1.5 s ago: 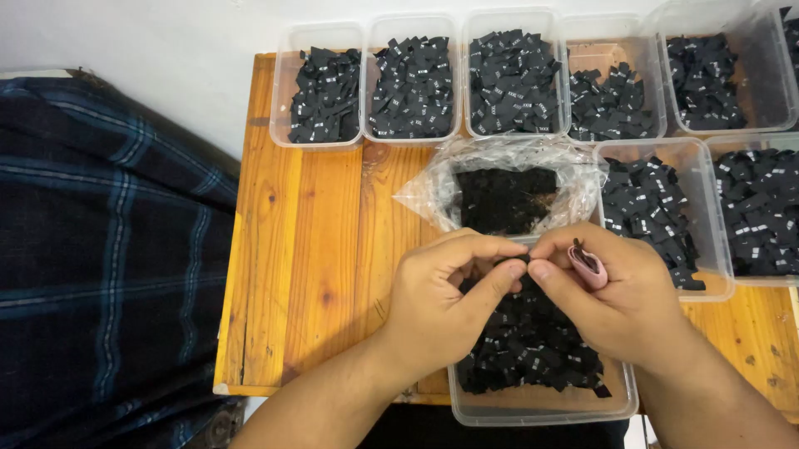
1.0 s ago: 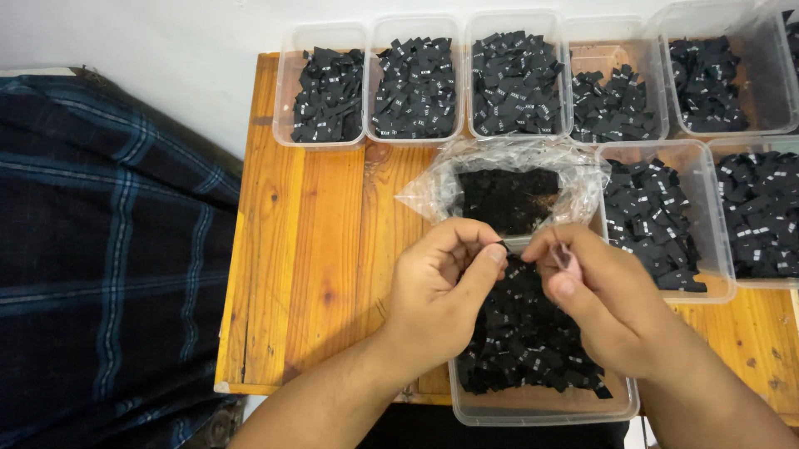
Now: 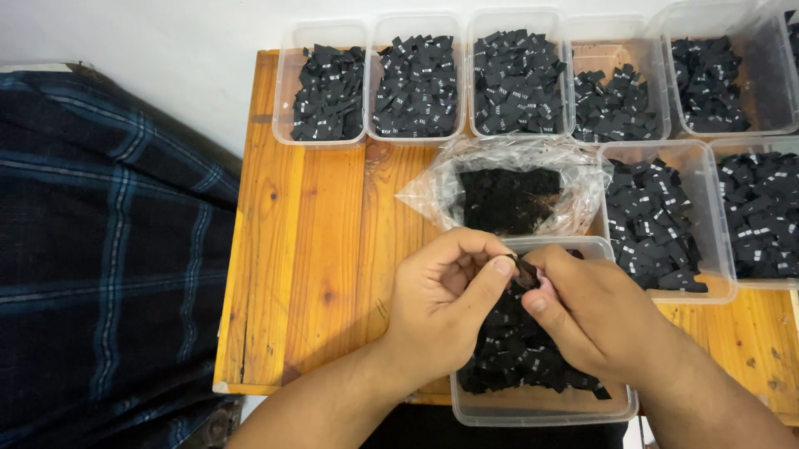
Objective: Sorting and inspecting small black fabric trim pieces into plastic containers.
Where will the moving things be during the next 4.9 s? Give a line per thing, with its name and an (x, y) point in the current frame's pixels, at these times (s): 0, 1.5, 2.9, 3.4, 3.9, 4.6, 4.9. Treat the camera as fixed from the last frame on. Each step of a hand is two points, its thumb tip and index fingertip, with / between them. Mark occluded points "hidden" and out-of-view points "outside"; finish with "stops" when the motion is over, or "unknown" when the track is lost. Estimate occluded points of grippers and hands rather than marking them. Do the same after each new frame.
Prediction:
small black fabric label: (513, 259) (520, 271) (511, 261) (526, 272) stops
left hand: (507, 260)/(510, 260) (509, 270)/(516, 272) (502, 264)/(505, 263) (517, 278)/(521, 269) stops

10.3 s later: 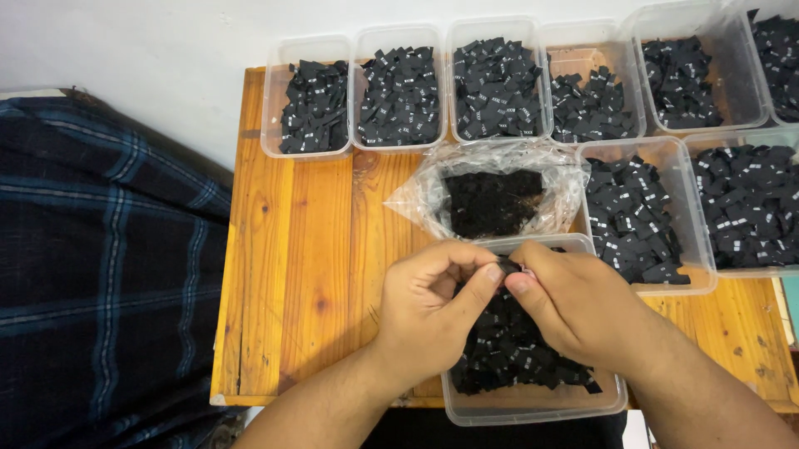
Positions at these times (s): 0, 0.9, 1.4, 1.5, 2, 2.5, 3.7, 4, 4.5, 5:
pink-handled thread snips: (523, 271) (524, 246) (525, 243) (524, 243) (527, 240) (570, 248) (620, 173) (634, 164) (639, 147) (628, 104)
small black fabric label: (503, 263) (489, 239) (480, 234) (480, 234) (486, 238) (489, 242) (556, 175) (567, 163) (568, 148) hidden
left hand: (497, 269)/(498, 274) (485, 250)/(489, 238) (479, 246)/(479, 232) (479, 246)/(480, 231) (489, 253)/(484, 234) (495, 263)/(477, 248) (431, 359)/(428, 353) (427, 345)/(424, 335) (394, 333)/(396, 325) (512, 75)/(612, 48)
right hand: (515, 280)/(524, 283) (509, 256)/(517, 222) (510, 253)/(518, 220) (509, 255)/(515, 220) (510, 250)/(509, 209) (535, 251)/(526, 235) (576, 172)/(576, 171) (586, 158)/(587, 162) (588, 142)/(587, 149) (583, 109)/(586, 135)

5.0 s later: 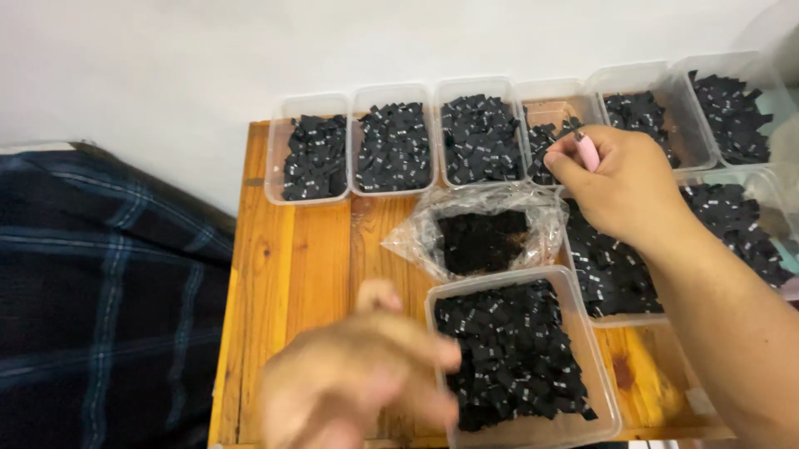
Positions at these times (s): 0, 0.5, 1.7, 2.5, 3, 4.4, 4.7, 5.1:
pink-handled thread snips: (587, 152) (542, 159) (469, 271) (456, 260) (471, 271) (505, 310) (508, 312) (508, 304)
left hand: (469, 159)/(543, 134) (406, 274)/(418, 258) (471, 274)/(458, 268) (449, 259)/(440, 250) (465, 280)/(442, 257) (507, 318)/(514, 298) (511, 324)/(519, 304) (508, 321)/(510, 292)
right hand: (549, 157)/(554, 178) (518, 179)/(524, 153) (497, 322)/(495, 296) (503, 290)/(499, 271) (510, 283)/(512, 253) (511, 330)/(513, 311) (515, 332)/(517, 313) (528, 327)/(538, 285)

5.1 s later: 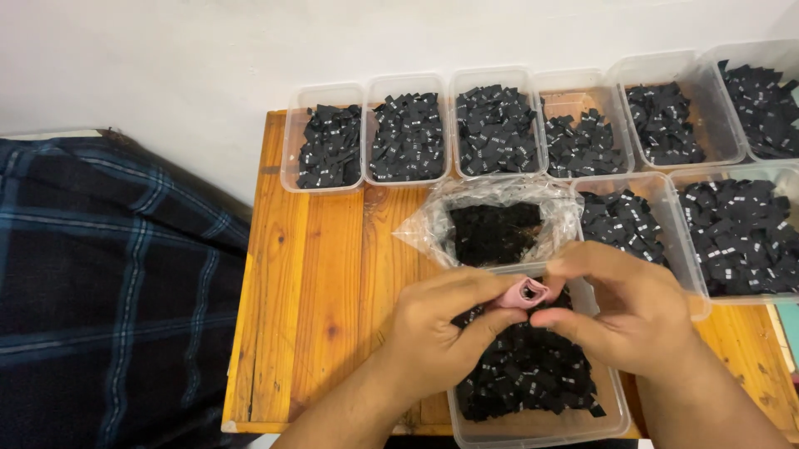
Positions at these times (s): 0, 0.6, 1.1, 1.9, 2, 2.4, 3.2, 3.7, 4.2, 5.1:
pink-handled thread snips: (521, 294) (518, 295) (517, 296) (509, 301) (508, 301) (505, 304) (516, 311) (515, 340) (516, 303) (563, 244)
left hand: (521, 311)/(524, 282) (520, 314)/(520, 294) (518, 311)/(523, 300) (521, 308)/(520, 292) (521, 307)/(519, 290) (521, 303)/(520, 273) (528, 314)/(536, 303) (545, 349)/(522, 326) (512, 327)/(502, 279) (489, 302)/(498, 290)
right hand: (541, 320)/(552, 277) (532, 320)/(539, 292) (525, 323)/(533, 296) (536, 308)/(538, 274) (534, 305)/(529, 277) (528, 296)/(524, 279) (546, 316)/(534, 255) (489, 375)/(467, 260) (527, 289)/(499, 270) (555, 249)/(553, 262)

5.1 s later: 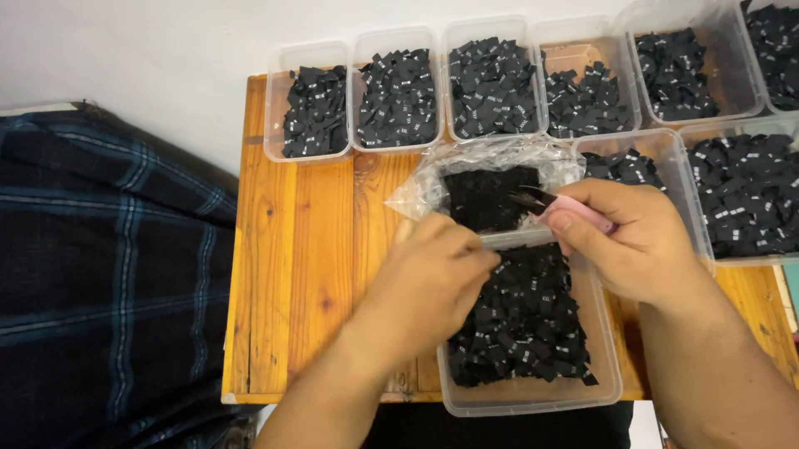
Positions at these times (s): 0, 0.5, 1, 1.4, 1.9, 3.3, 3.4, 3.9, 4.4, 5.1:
pink-handled thread snips: (564, 210) (572, 221) (606, 205) (607, 199) (607, 198) (561, 214) (553, 219) (539, 229) (539, 244) (532, 245)
left hand: (485, 272)/(495, 260) (491, 290)/(487, 296) (489, 291)/(486, 296) (483, 287)/(481, 288) (486, 288)/(491, 289) (485, 253)/(494, 246) (481, 248)/(494, 241) (475, 238)/(485, 228) (474, 236)/(476, 224) (477, 239)/(482, 230)
right hand: (556, 215)/(553, 230) (560, 225)/(544, 210) (594, 204)/(574, 195) (611, 198)/(590, 191) (614, 197)/(590, 191) (575, 224)/(543, 204) (565, 234)/(539, 214) (544, 234)/(515, 230) (527, 250)/(513, 233) (522, 252)/(509, 243)

